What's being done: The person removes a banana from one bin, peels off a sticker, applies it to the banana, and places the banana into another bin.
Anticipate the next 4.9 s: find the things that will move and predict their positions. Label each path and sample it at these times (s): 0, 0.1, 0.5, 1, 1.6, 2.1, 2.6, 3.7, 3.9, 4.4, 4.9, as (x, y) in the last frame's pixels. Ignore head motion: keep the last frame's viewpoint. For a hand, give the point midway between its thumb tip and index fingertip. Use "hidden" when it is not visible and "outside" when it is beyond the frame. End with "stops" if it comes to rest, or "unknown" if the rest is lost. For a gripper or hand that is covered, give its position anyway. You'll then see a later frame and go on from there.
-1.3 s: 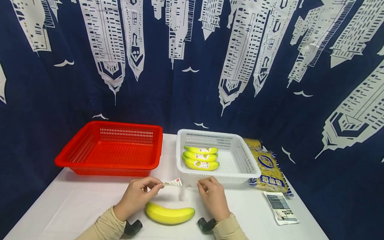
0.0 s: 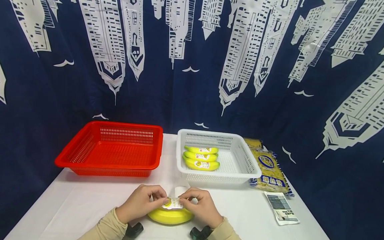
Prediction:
white printed sticker: (173, 203) (173, 202) (172, 212) (170, 216) (170, 217) (172, 215) (172, 217) (170, 215) (171, 216) (172, 215) (175, 221)
left hand: (171, 200) (171, 202) (169, 207) (167, 210) (167, 212) (170, 214) (173, 217) (174, 215) (174, 216) (173, 216) (173, 182)
right hand: (183, 199) (183, 198) (183, 207) (182, 212) (180, 214) (180, 211) (177, 216) (173, 217) (174, 217) (181, 216) (187, 221)

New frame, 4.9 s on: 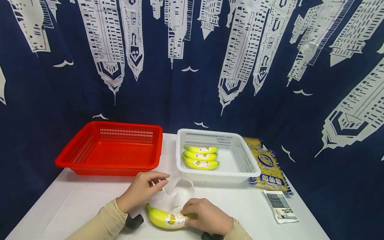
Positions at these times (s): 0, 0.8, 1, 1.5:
yellow banana: (170, 219) (208, 160) (204, 167) hidden
white printed sticker: (175, 220) (211, 160) (206, 168) hidden
left hand: (173, 182) (185, 165) (185, 166) unknown
right hand: (187, 220) (221, 164) (217, 167) unknown

